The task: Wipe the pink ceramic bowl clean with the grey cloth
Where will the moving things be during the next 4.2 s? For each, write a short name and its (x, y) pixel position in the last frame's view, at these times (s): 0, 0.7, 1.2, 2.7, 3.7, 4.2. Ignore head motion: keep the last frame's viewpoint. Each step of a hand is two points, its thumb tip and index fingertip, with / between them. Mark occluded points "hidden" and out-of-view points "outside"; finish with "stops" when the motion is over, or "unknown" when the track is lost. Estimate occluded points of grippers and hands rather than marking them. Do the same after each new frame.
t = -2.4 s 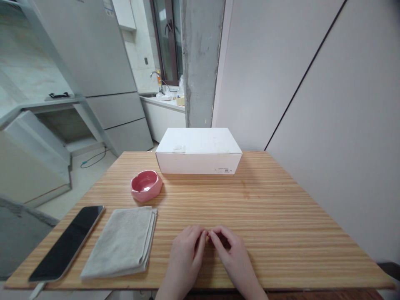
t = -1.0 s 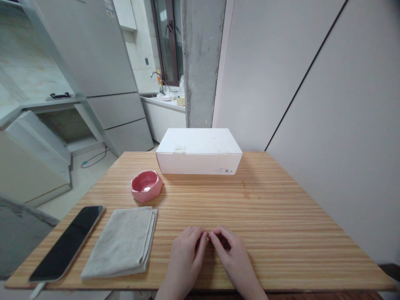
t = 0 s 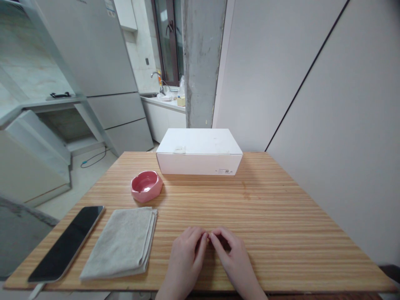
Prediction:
pink ceramic bowl: (147, 186) (147, 186) (147, 186) hidden (201, 186) (201, 186)
grey cloth: (123, 242) (123, 242) (123, 242) (123, 242) (189, 246) (253, 210)
left hand: (206, 236)/(211, 243) (207, 237)/(212, 242) (206, 249)/(213, 237) unknown
right hand: (211, 234)/(209, 244) (210, 234)/(208, 243) (211, 233)/(209, 243) (212, 234)/(210, 244) (211, 227)/(194, 239) (256, 199)/(253, 193)

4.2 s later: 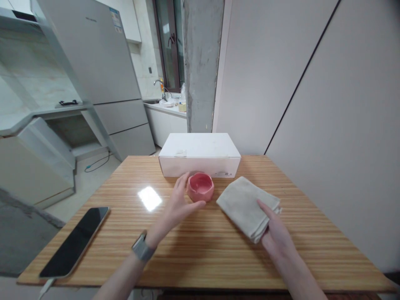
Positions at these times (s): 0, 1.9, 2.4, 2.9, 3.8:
pink ceramic bowl: (201, 187) (204, 199) (203, 197) (203, 196) (201, 200)
grey cloth: (248, 208) (208, 187) (208, 184) (208, 183) (210, 188)
left hand: (203, 203)/(194, 176) (200, 184)/(200, 183) unknown
right hand: (253, 200)/(251, 195) (207, 196)/(200, 195) (207, 195)/(200, 191) (206, 196)/(200, 190) (203, 203)/(198, 197)

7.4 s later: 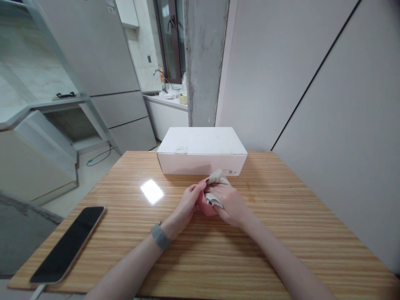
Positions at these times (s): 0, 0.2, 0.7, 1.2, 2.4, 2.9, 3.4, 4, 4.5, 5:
left hand: (206, 183)/(209, 188) (206, 185)/(208, 188) (205, 188)/(203, 190) (201, 180)/(213, 185) (204, 183)/(213, 188) (198, 180)/(210, 177) (202, 183)/(211, 186) stops
right hand: (210, 202)/(203, 197) (209, 204)/(202, 196) (208, 205)/(203, 194) (211, 201)/(205, 198) (214, 212)/(206, 205) (206, 217)/(200, 197) (210, 211)/(205, 204) (210, 208)/(205, 203) (209, 205)/(204, 200) (208, 204)/(204, 199)

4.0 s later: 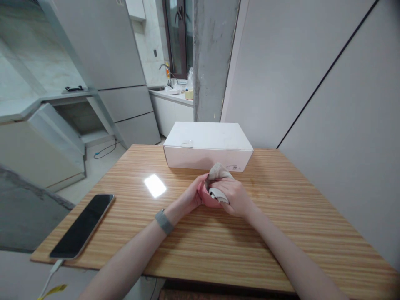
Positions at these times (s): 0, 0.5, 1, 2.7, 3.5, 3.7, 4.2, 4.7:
pink ceramic bowl: (209, 193) (209, 192) (208, 192) (206, 189) (210, 192) (208, 187) (208, 193) (208, 183)
left hand: (208, 175)/(217, 179) (209, 174)/(217, 179) (209, 174)/(217, 179) (206, 172)/(212, 171) (208, 175)/(215, 182) (209, 176)/(215, 173) (207, 172)/(217, 175) (207, 177)/(211, 169)
right hand: (215, 200)/(210, 195) (214, 197)/(209, 192) (213, 196)/(209, 192) (212, 199)/(205, 187) (216, 197)/(211, 193) (215, 195)/(212, 192) (216, 205)/(210, 198) (214, 197)/(209, 187)

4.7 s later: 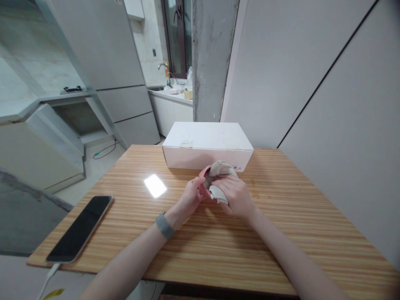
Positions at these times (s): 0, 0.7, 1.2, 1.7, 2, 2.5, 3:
pink ceramic bowl: (208, 184) (210, 192) (208, 183) (212, 190) (212, 190) (211, 187) (210, 194)
left hand: (207, 178)/(211, 170) (208, 179)/(214, 175) (209, 179)/(210, 165) (213, 181)/(214, 170) (209, 176)/(216, 171) (210, 177)/(216, 170) (208, 177)/(215, 179)

